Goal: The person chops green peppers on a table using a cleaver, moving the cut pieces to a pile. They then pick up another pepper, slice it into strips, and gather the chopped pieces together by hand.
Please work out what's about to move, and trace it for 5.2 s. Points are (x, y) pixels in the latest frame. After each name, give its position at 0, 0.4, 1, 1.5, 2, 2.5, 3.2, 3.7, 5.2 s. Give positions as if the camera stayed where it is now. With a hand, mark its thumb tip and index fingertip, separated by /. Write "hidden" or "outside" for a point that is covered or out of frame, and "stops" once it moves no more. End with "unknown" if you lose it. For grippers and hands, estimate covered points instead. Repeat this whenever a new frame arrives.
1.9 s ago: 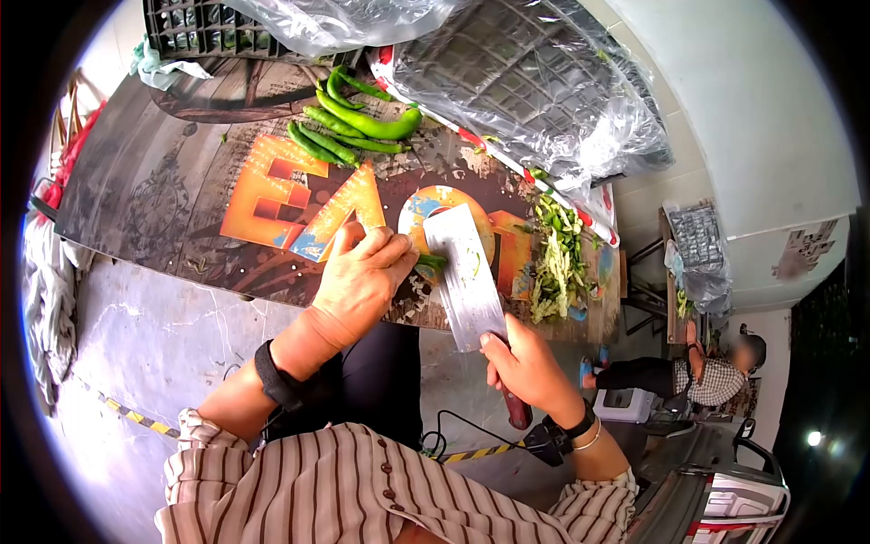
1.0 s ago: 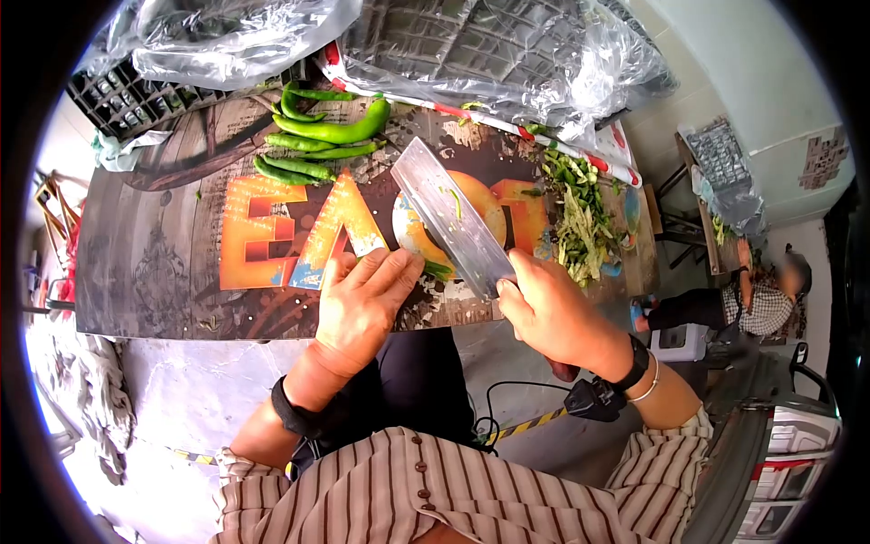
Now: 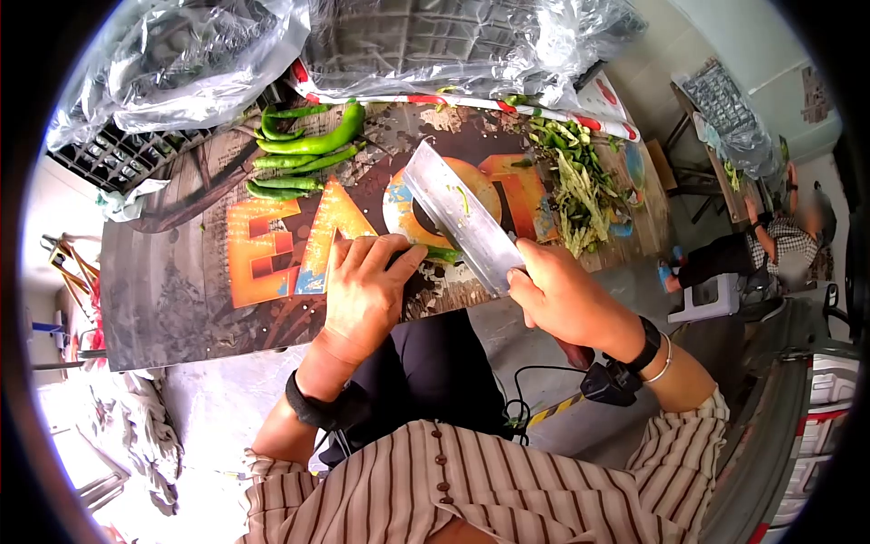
steel cleaver with red-brown handle: (465, 220) (472, 223) (448, 215) (424, 215) (418, 217) (413, 212) (418, 179) (412, 222) (403, 224)
left hand: (399, 269)/(420, 245) (405, 270)/(430, 247) (403, 270)/(437, 248) (403, 275)/(434, 246) (400, 272)/(433, 249) (398, 271)/(432, 244) (393, 270)/(430, 246) (400, 264)/(426, 245) (399, 269)/(423, 248)
right hand: (511, 271)/(520, 273) (515, 272)/(524, 274) (499, 264)/(503, 258) (485, 263)/(489, 253) (480, 262)/(482, 254) (478, 265)/(484, 257) (462, 229)/(468, 213) (481, 268)/(484, 258) (470, 266)/(476, 253)

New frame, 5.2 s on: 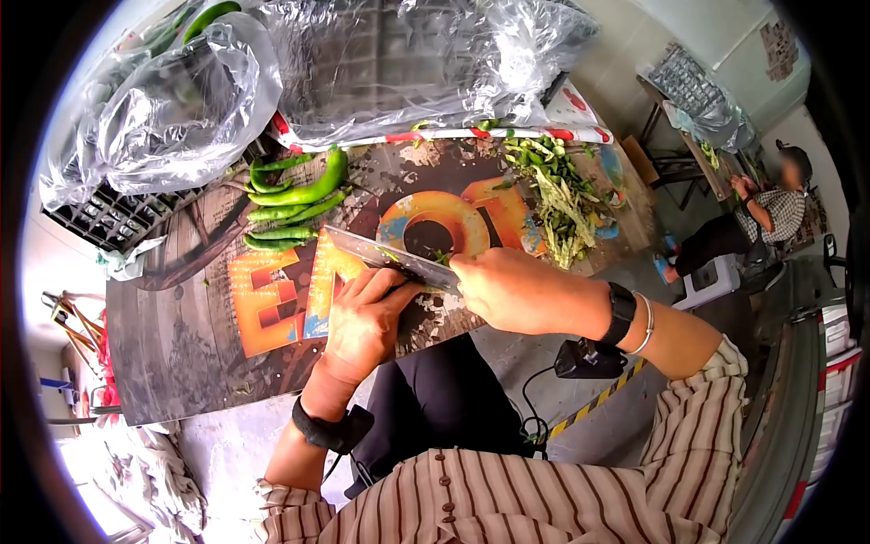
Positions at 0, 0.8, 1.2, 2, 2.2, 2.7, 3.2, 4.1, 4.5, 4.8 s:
steel cleaver with red-brown handle: (397, 261) (369, 245) (380, 249) (365, 256) (349, 240) (389, 274) (361, 265) (369, 265) (367, 275) (355, 271)
green pepper piece: (420, 287) (420, 288) (418, 286) (415, 292) (411, 294) (413, 298) (411, 298) (401, 295) stops
left hand: (398, 304)/(418, 281) (399, 306)/(414, 284) (398, 305)/(412, 285) (396, 305)/(409, 290) (394, 309)/(407, 294) (392, 310)/(405, 297) (391, 310)/(403, 297) (386, 308)/(393, 301) stops
right hand: (465, 292)/(469, 279) (430, 269)/(436, 263) (447, 279)/(456, 267) (437, 286)/(441, 278) (411, 273)/(416, 265) (463, 301)/(468, 292) (432, 296)/(440, 285) (437, 293)/(444, 283) (448, 300)/(445, 293) (437, 300)/(435, 292)

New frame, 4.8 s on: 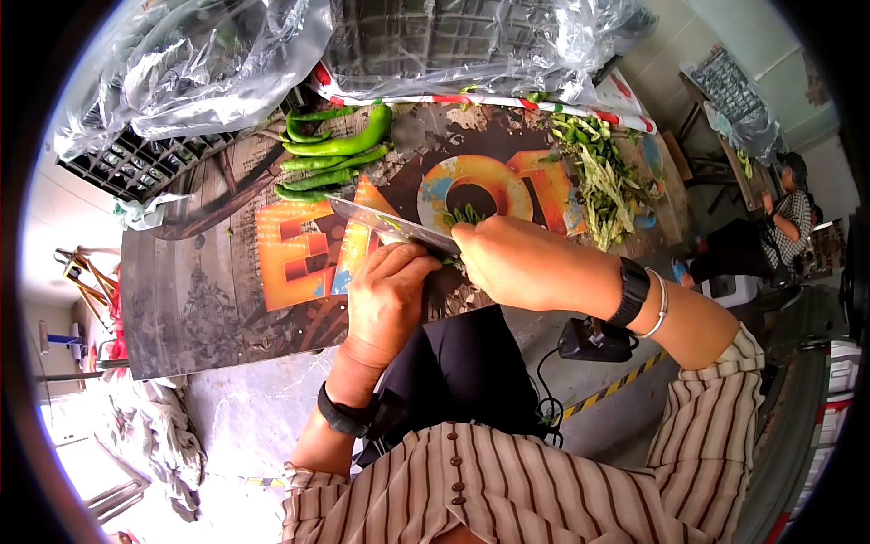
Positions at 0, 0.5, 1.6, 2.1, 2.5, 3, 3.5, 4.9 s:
steel cleaver with red-brown handle: (396, 227) (391, 210) (402, 231) (407, 232) (371, 216) (402, 232) (394, 230) (380, 226)
green pepper piece: (443, 260) hidden hidden hidden hidden hidden hidden (425, 269)
left hand: (421, 269)/(433, 261) (422, 272)/(435, 266) (417, 270)/(429, 266) (417, 270)/(429, 266) (416, 269)/(428, 265) (412, 270)/(425, 265) (412, 272)/(425, 265) (408, 264)/(413, 260)
right hand: (480, 265)/(478, 257) (447, 246)/(457, 236) (480, 267)/(479, 258) (477, 263)/(485, 256) (437, 250)/(447, 242) (474, 265)/(484, 258) (464, 269)/(476, 259) (451, 265)/(456, 257)

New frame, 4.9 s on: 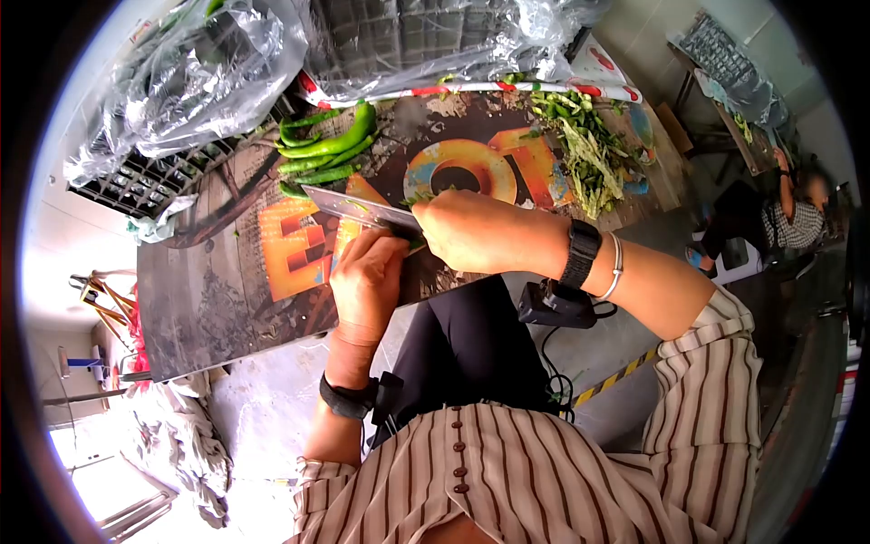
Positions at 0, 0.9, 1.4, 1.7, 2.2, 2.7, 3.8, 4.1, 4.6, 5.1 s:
steel cleaver with red-brown handle: (367, 212) (368, 220) (343, 214) (349, 191) (362, 211) (368, 221) (358, 223) (330, 217) (350, 212) (349, 224)
right hand: (436, 242)/(441, 234) (445, 241)/(446, 234) (407, 236)/(416, 226) (399, 212)/(409, 204) (427, 232)/(441, 222) (427, 240)/(442, 228) (418, 239)/(437, 229) (387, 234)/(403, 225) (409, 234)/(424, 226) (410, 242)/(428, 230)

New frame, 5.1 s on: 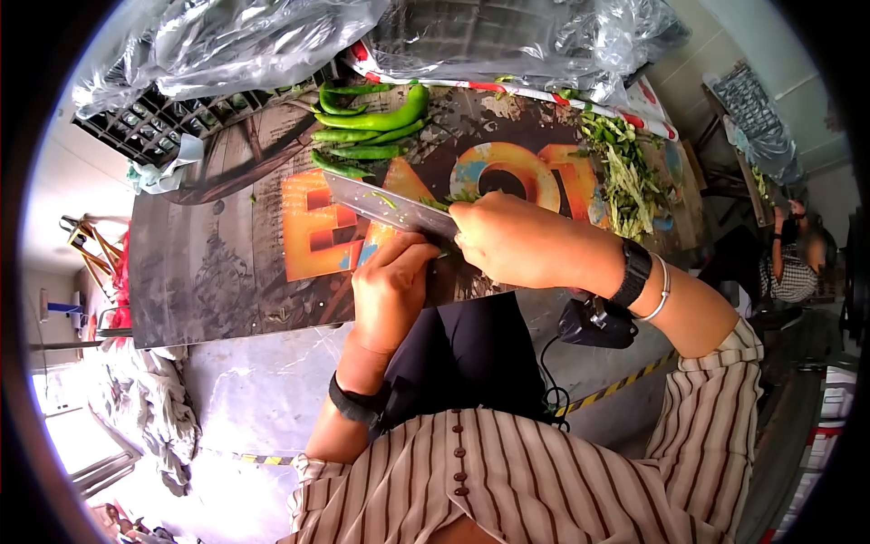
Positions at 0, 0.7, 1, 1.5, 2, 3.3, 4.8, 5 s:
steel cleaver with red-brown handle: (394, 211) (512, 150) (582, 217) (529, 239) (517, 243) (560, 191) (553, 196) (552, 196)
bunch of sliced green pepper strips: (455, 201) (455, 201) (455, 201) (467, 209) (484, 209) hidden hidden hidden
curved dark green pepper: (329, 107) (329, 107) (329, 107) (329, 107) (329, 107) (329, 107) (414, 195) (441, 219)
left hand: (423, 250)/(431, 246) (424, 251)/(433, 245) (430, 256)/(422, 203) (452, 240)/(451, 188) (473, 226)/(475, 180) (333, 156)/(331, 125) (391, 184)/(399, 181) (414, 203)/(422, 207)
right hand: (459, 243)/(477, 234) (538, 205)/(528, 202) (589, 251)/(581, 248) (545, 277)/(540, 280) (539, 281)/(534, 287) (569, 236)/(560, 239) stops

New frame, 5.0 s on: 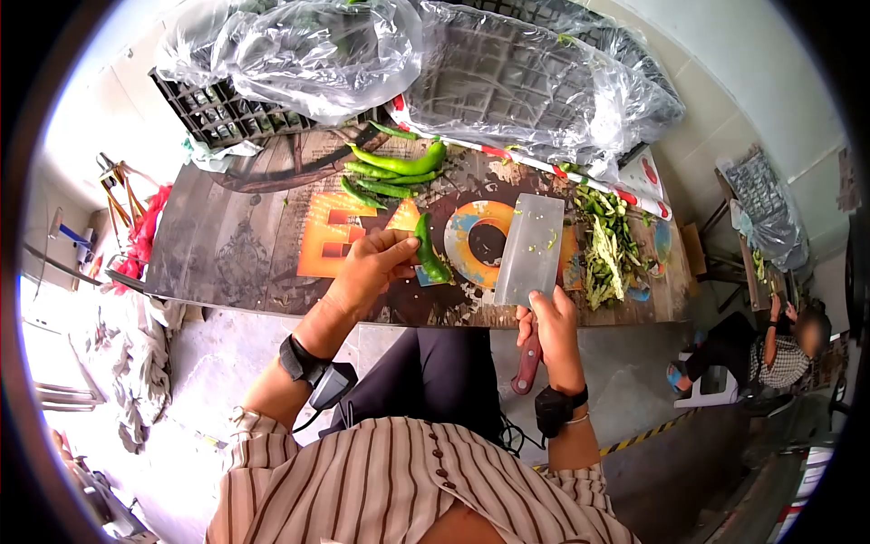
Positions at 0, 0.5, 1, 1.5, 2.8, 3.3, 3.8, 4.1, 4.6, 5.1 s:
steel cleaver with red-brown handle: (530, 253) (530, 252) (531, 252) (530, 252) (535, 240) (519, 243) (506, 247) (528, 252) (510, 253) (489, 262)
curved dark green pepper: (427, 250) (411, 235) (372, 196) (369, 160) stops
short slender green pepper: (385, 189) (385, 189) (385, 189) (385, 189) (497, 283) (495, 282) (493, 283) (492, 287) (468, 280) (469, 276)
left hand: (412, 236)/(418, 241) (409, 237)/(400, 215) (373, 169)/(361, 146) (353, 178)/(362, 168) (483, 288)/(488, 274) (484, 287)/(486, 276) (484, 288)/(487, 277) (479, 290)/(487, 280) (474, 300)/(485, 286) (477, 299)/(484, 287)
right hand: (533, 288)/(526, 291) (533, 288)/(527, 291) (534, 288)/(529, 294) (533, 289)/(528, 294) (543, 285)/(542, 293) (529, 292)/(538, 301) (523, 290)/(534, 299) (543, 291)/(552, 302) (538, 305)/(547, 307) (527, 312)/(537, 312)

